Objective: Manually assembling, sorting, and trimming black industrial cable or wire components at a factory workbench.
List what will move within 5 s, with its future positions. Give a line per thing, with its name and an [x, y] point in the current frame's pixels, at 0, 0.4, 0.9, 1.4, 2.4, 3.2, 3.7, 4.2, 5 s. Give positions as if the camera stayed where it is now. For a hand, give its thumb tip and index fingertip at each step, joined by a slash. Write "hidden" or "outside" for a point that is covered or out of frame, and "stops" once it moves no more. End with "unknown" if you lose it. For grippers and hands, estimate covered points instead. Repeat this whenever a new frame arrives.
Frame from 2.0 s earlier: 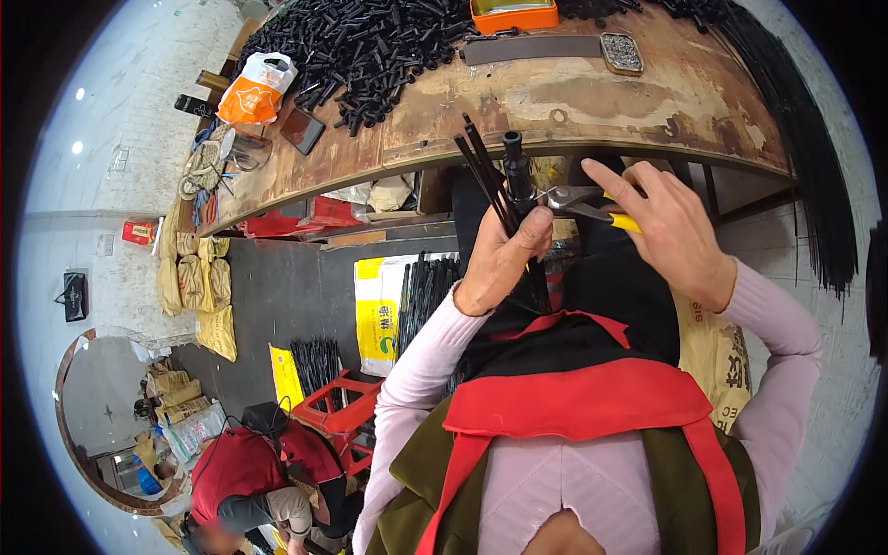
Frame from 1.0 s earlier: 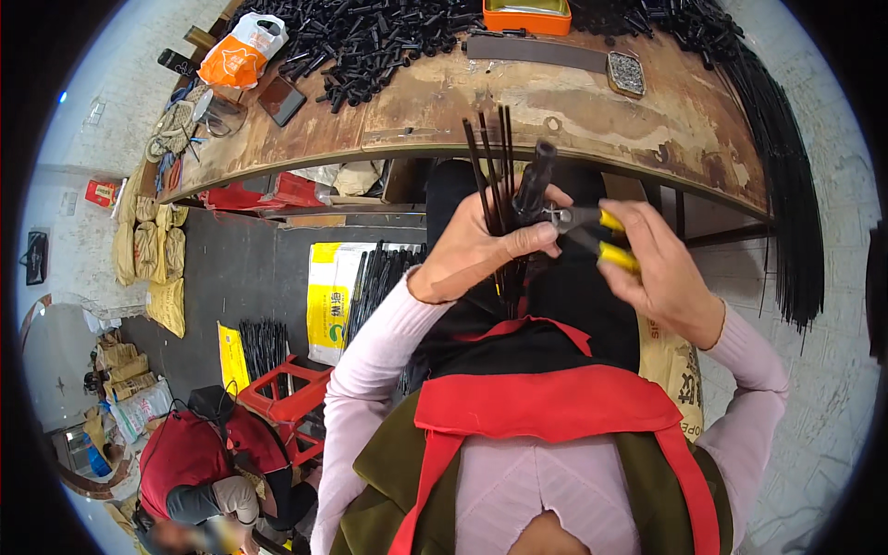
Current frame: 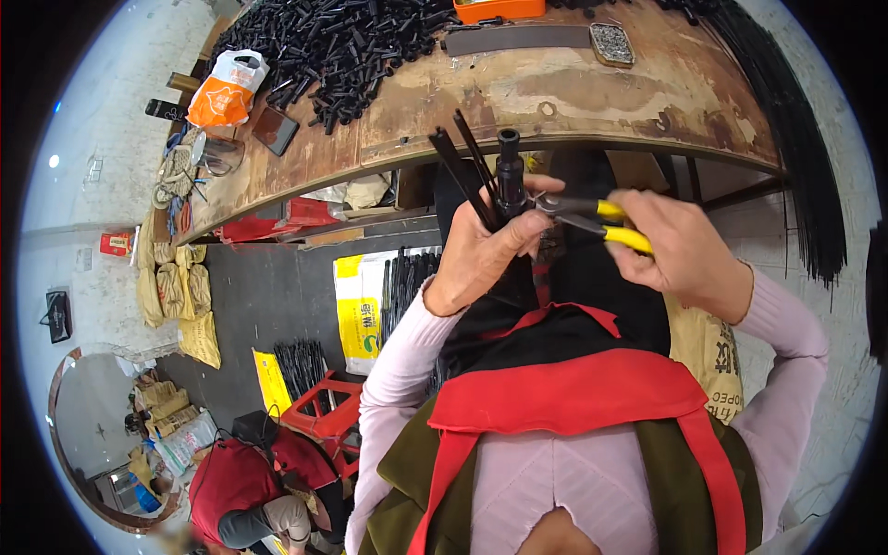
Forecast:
yellow-handled end-cutting pliers: [597, 219] [586, 242] [610, 275] [622, 94] [607, 22] [647, 20] [643, 154] [600, 218] [564, 235]
bundle of black umbrella ribs: [505, 208] [501, 216] [512, 235] [467, 179] [440, 209] [477, 235] [504, 216] [506, 231] [492, 222]
left hand: [550, 219]/[555, 190] [534, 228]/[531, 212] [547, 270]/[545, 243] [457, 163]/[490, 163] [409, 197]/[493, 188] [454, 223]/[523, 208] [487, 205]/[538, 184] [494, 222]/[551, 196] [500, 223]/[539, 193]
right hand: [619, 243]/[617, 209] [584, 255]/[580, 265] [606, 277]/[626, 326] [636, 114]/[633, 98] [607, 43]/[612, 42] [626, 23]/[627, 26] [590, 193]/[594, 177] [561, 226]/[559, 212] [549, 225]/[542, 201]

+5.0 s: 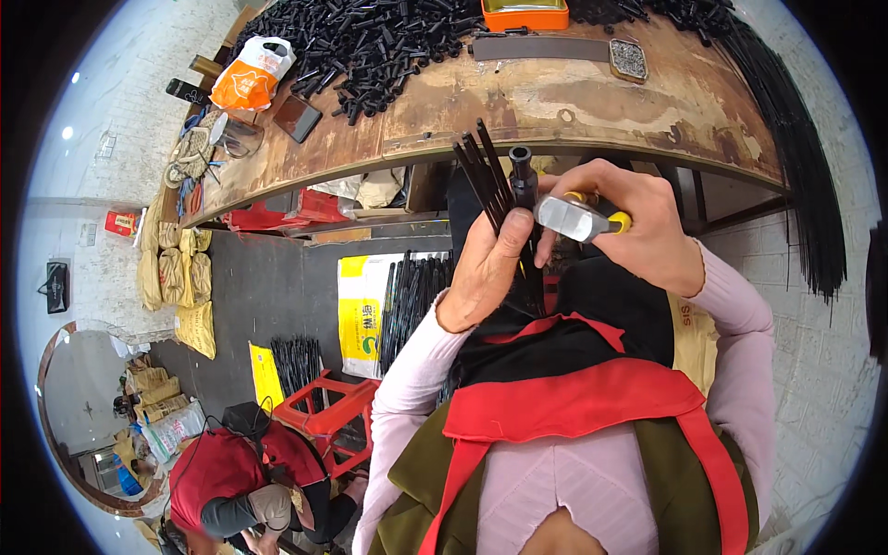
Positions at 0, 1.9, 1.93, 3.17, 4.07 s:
yellow-handled end-cutting pliers: [586, 219] [608, 184] [602, 177] [630, 104] [630, 104]
bundle of black umbrella ribs: [513, 211] [526, 190] [524, 188] [552, 236] [552, 251]
left hand: [524, 209]/[558, 188] [514, 148]/[553, 171] [511, 142]/[546, 162] [541, 192]/[566, 180] [556, 226]/[556, 215]
right hand: [568, 217]/[563, 193] [609, 212]/[609, 184] [602, 205]/[602, 173] [578, 236]/[585, 224] [565, 236]/[582, 212]

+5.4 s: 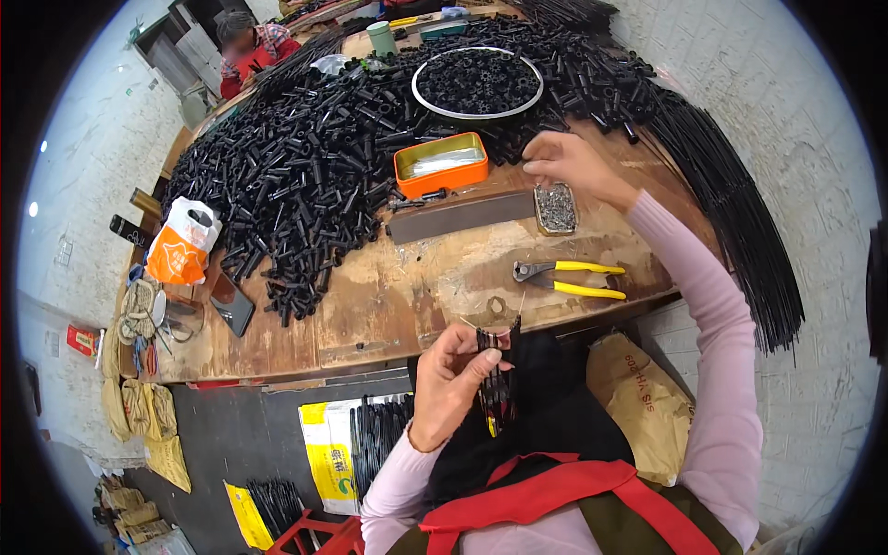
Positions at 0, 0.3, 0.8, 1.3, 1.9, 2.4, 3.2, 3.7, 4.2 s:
bundle of black umbrella ribs: [495, 382] [522, 396] [517, 459] [518, 466] [514, 470] [555, 457] [599, 405] [513, 439] [487, 428]
black plastic notched cap: hidden [534, 313] [556, 405] [561, 408] [559, 415] [597, 409] [632, 359] [506, 389] [466, 372]
left hand: [497, 353]/[496, 337] [546, 377]/[552, 333] [547, 439]/[558, 399] [546, 443]/[556, 406] [545, 438]/[549, 414] [578, 436]/[579, 410] [621, 388]/[610, 361] [538, 419]/[489, 364] [477, 397]/[475, 338]
right hand: [530, 170]/[533, 162] [545, 312]/[520, 298] [576, 410]/[562, 385] [565, 409]/[558, 392] [570, 412]/[566, 400] [598, 427]/[612, 410] [640, 377]/[657, 362] [519, 421]/[518, 410] [481, 410]/[482, 403]

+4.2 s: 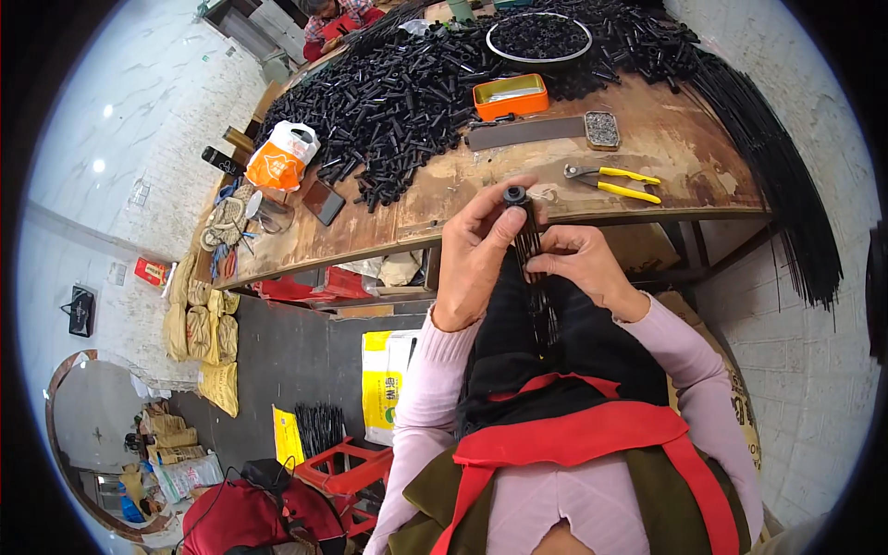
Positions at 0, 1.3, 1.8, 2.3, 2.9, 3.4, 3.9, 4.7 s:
yellow-handled end-cutting pliers: [612, 182] [602, 175] [588, 289] [589, 294] [616, 307] [609, 311] [603, 294] [573, 299]
bundle of black umbrella ribs: [531, 271] [506, 266] [522, 322] [524, 322] [538, 318] [541, 316] [544, 312] [527, 317]
black plastic notched cap: [515, 197] [485, 224] [509, 273] [519, 281] [540, 286] [542, 282] [536, 276] [517, 281]
left hand: [521, 211]/[524, 179] [501, 227]/[517, 224] [528, 282]/[537, 262] [545, 292]/[548, 259] [568, 302]/[576, 269] [567, 298]/[577, 272] [562, 291]/[574, 262] [537, 293]/[531, 284]
right hand: [529, 265]/[531, 261] [613, 191]/[614, 167] [590, 300]/[572, 273] [598, 306]/[584, 267] [627, 356]/[618, 326] [623, 360]/[615, 339] [622, 319]/[614, 288] [582, 315]/[583, 327]

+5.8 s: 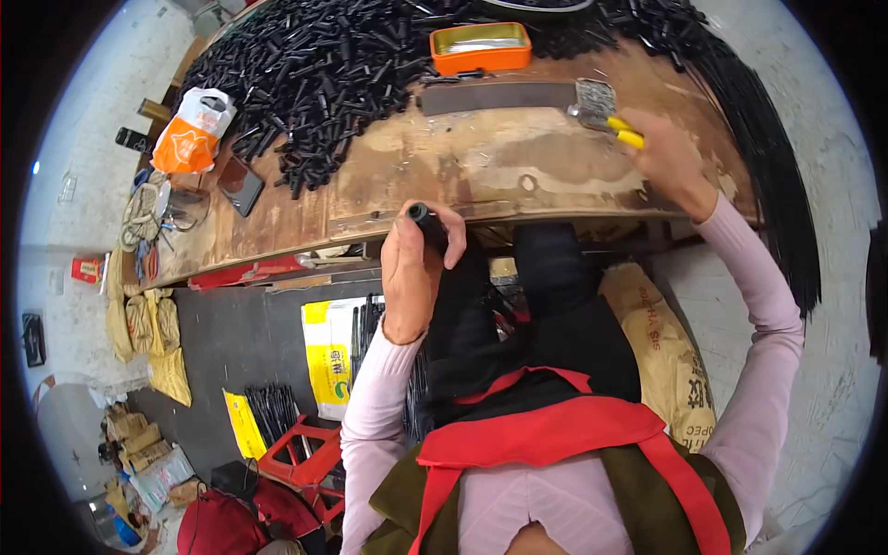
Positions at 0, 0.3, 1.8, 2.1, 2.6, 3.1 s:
yellow-handled end-cutting pliers: [613, 126] [605, 104] [623, 272] [626, 266] [633, 292] [624, 320]
bundle of black umbrella ribs: [444, 264] [443, 238] [540, 360] [537, 355] [530, 358] [507, 346]
black plastic notched cap: [420, 215] [420, 194] [552, 303] [552, 295] [551, 292] [508, 276]
left hand: [403, 222]/[455, 220] [396, 196]/[457, 201] [547, 319]/[575, 260] [553, 310]/[577, 258] [548, 307]/[576, 252] [495, 282]/[550, 260]
right hand: [627, 143]/[619, 121] [625, 112]/[614, 94] [587, 297]/[567, 284] [586, 293]/[568, 279] [576, 301]/[581, 294] [621, 337]/[624, 331]

